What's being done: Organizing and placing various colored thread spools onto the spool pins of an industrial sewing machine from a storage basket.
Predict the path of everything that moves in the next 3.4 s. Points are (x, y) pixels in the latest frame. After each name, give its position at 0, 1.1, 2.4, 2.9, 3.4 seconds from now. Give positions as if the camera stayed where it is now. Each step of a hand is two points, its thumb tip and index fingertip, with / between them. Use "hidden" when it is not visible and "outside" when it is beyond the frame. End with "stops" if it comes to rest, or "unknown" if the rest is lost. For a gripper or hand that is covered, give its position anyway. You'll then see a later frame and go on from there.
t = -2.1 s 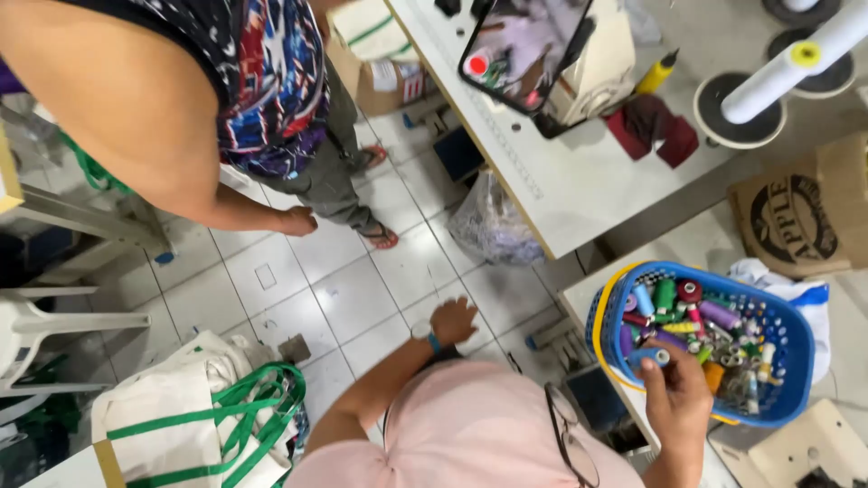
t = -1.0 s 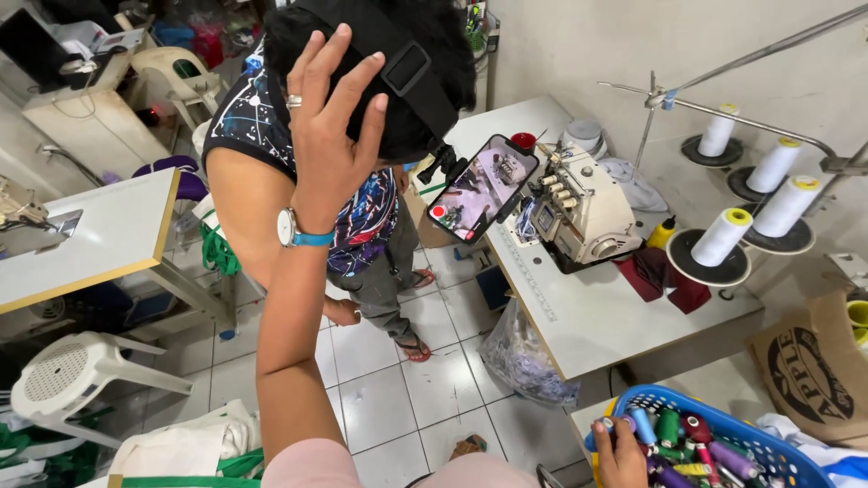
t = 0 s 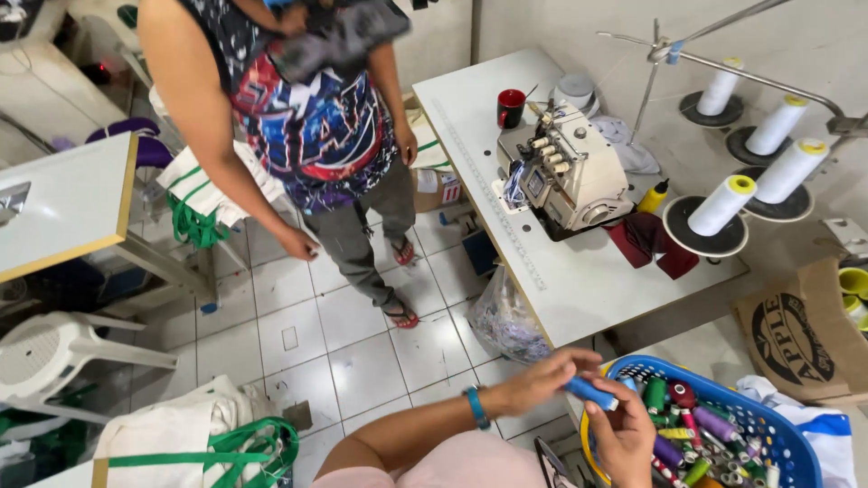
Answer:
small blue thread spool: (590, 393) (592, 340) outside outside outside
blue plastic basket of spools: (705, 436) (705, 436) (705, 436) (662, 411) (680, 464)
left hand: (573, 367)/(599, 360) (542, 343)/(536, 350) outside (673, 371)/(672, 348) (761, 455)/(768, 453)
right hand: (590, 404)/(596, 383) (607, 349)/(606, 343) outside outside outside

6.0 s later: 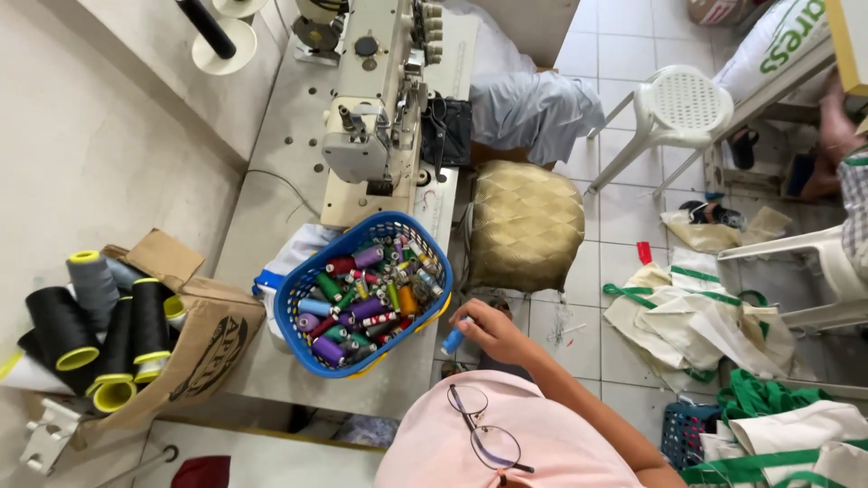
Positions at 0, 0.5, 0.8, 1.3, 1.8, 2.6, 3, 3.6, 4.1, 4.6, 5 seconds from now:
small blue thread spool: (454, 339) (454, 341) (479, 323) (485, 269) (459, 267) (444, 270) (445, 270) (439, 233) (416, 245) (396, 255) (368, 270)
blue plastic basket of spools: (364, 294) (364, 294) (364, 294) (364, 294) (364, 294) (364, 294) (364, 294) (364, 294) (368, 303) (355, 361) (345, 365)
pale blue thread spool: (315, 308) (315, 308) (315, 308) (315, 308) (315, 308) (339, 307) (358, 327) (390, 361) stops
right hand: (461, 318)/(457, 325) (453, 321)/(455, 327) (479, 298)/(483, 309) (477, 251)/(478, 256) (452, 249)/(457, 257) (440, 250)/(447, 259) (441, 249)/(448, 258) (429, 233)/(433, 222) (410, 232)/(385, 227) (401, 256)/(387, 253) (372, 264)/(361, 261)

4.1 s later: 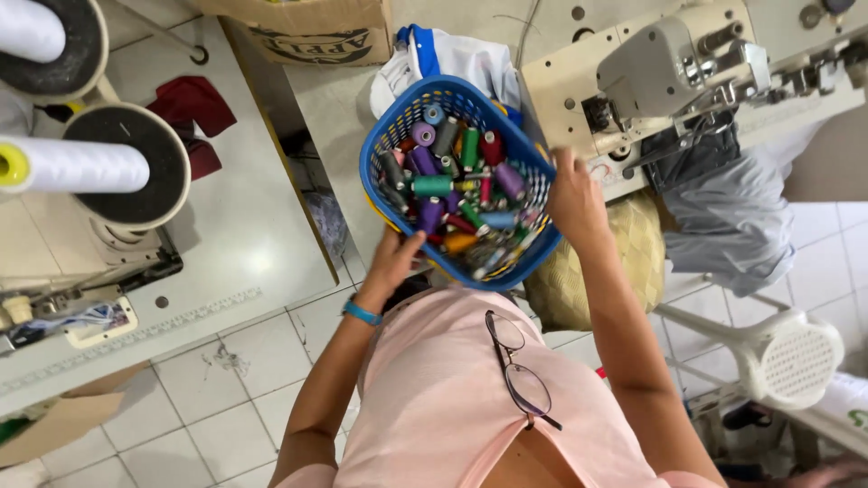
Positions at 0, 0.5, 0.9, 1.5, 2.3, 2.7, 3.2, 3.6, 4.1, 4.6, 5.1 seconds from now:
small blue thread spool: (551, 205) (525, 184) (499, 169) (510, 177) (503, 185) (538, 179) (593, 174) (601, 168) (823, 162) outside outside
blue plastic basket of spools: (461, 183) (393, 198) (398, 193) stops
white garment with blue trim: (448, 65) (448, 65) (448, 65) (457, 104) (462, 107) (521, 109) (491, 128) (477, 127) (476, 97) stops
left hand: (421, 221)/(411, 214) (331, 221)/(322, 217) (427, 204)/(411, 175) (475, 139)/(462, 136) (492, 132)/(484, 130) (562, 60)/(541, 72) (511, 73)/(497, 81) (511, 54)/(477, 75) outside outside outside
right hand: (560, 187)/(553, 157) (529, 191)/(523, 172) (511, 172)/(506, 155) (514, 180)/(522, 176) (513, 186)/(519, 170) (560, 178)/(540, 163) (612, 186)/(602, 156) (615, 175)/(610, 150) (820, 176)/(866, 159) outside outside

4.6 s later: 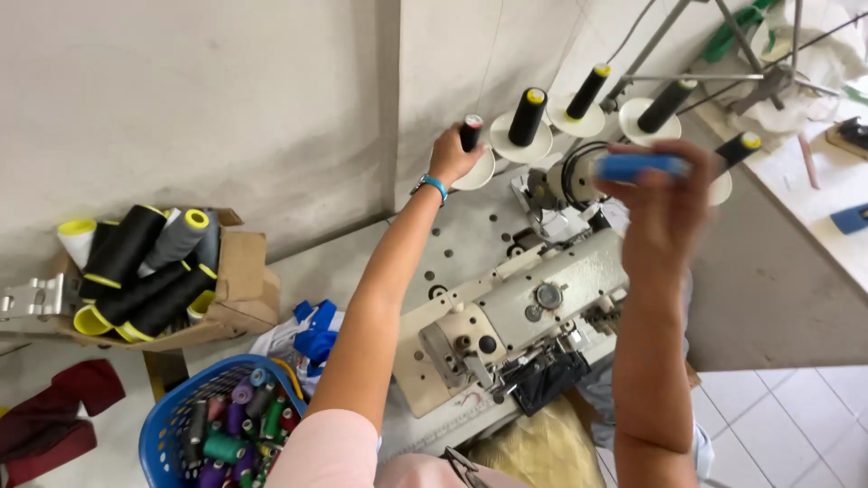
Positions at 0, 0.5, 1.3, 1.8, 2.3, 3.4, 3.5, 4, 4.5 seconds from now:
small blue thread spool: (640, 168) (482, 105) hidden hidden (477, 124) stops
black spool with red-white tip: (469, 133) (386, 293) (374, 434) (389, 447) (360, 438) outside (27, 203) (2, 194) (122, 223)
dark metal scissors: hidden hidden hidden hidden (434, 392) (446, 401) (444, 405) (448, 444) (416, 456)
left hand: (486, 145)/(474, 128) (412, 291)/(400, 270) (402, 436)/(394, 402) (421, 454)/(405, 427) (387, 456)/(369, 424) outside (54, 198)/(0, 182) (27, 183)/(8, 179) (141, 247)/(107, 221)
right hand: (649, 173)/(659, 151) (476, 102)/(487, 93) (532, 405)/(530, 403) (526, 369)/(516, 359) (438, 408)/(445, 393) (451, 416)/(452, 406) (449, 420)/(452, 412) (451, 461)/(453, 454) (420, 476)/(424, 464)

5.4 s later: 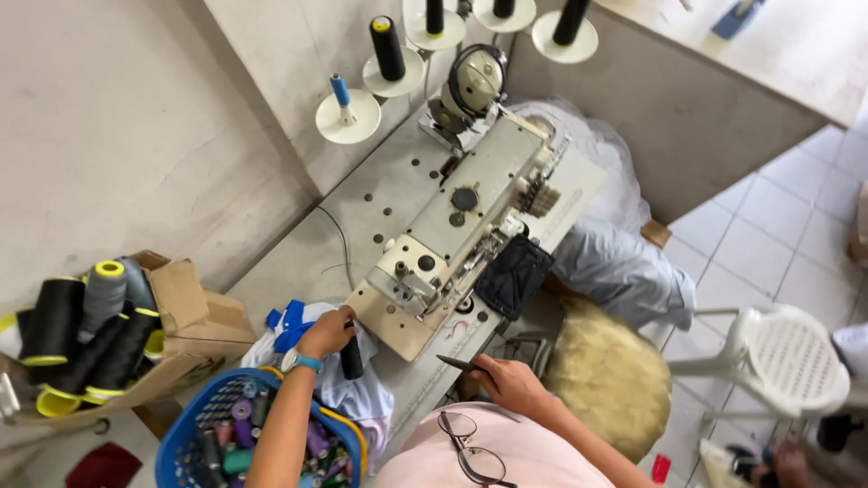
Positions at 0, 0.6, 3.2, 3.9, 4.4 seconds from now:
dark metal scissors: (468, 367) (475, 349) (454, 397) (563, 318) (600, 306)
white thread cone with yellow core: (8, 336) (8, 336) hidden (410, 120) (541, 60)
left hand: (357, 329)/(356, 318) (89, 305)/(71, 308) (44, 185)/(88, 181) (396, 79)/(410, 97) (558, 64)/(545, 2)
right hand: (475, 374)/(476, 367) (480, 353)/(483, 349) (460, 406)/(466, 403) (570, 324)/(573, 326) (604, 312)/(606, 320)

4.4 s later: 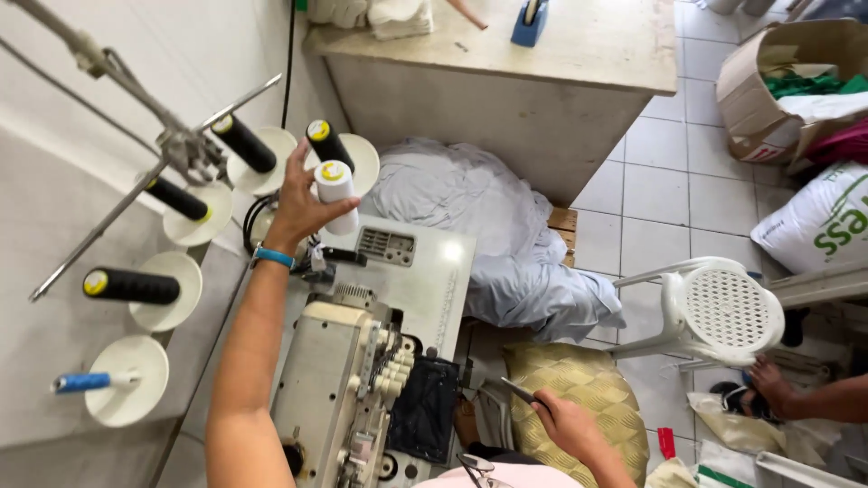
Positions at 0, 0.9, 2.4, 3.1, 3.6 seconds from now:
dark metal scissors: (529, 397) (502, 387) (409, 233) (460, 335) (499, 408)
white thread cone with yellow core: (336, 197) (328, 152) stops
black thread cone with yellow core: (330, 145) (287, 118) (307, 254) (216, 327) (145, 463)
left hand: (353, 201)/(305, 139) (348, 154)/(313, 132) (282, 261)/(300, 244) (179, 351)/(197, 309) outside/(107, 464)
right hand: (534, 405)/(540, 409) (508, 393)/(512, 391) (346, 233)/(342, 227) (457, 313)/(449, 325) (493, 388)/(487, 394)

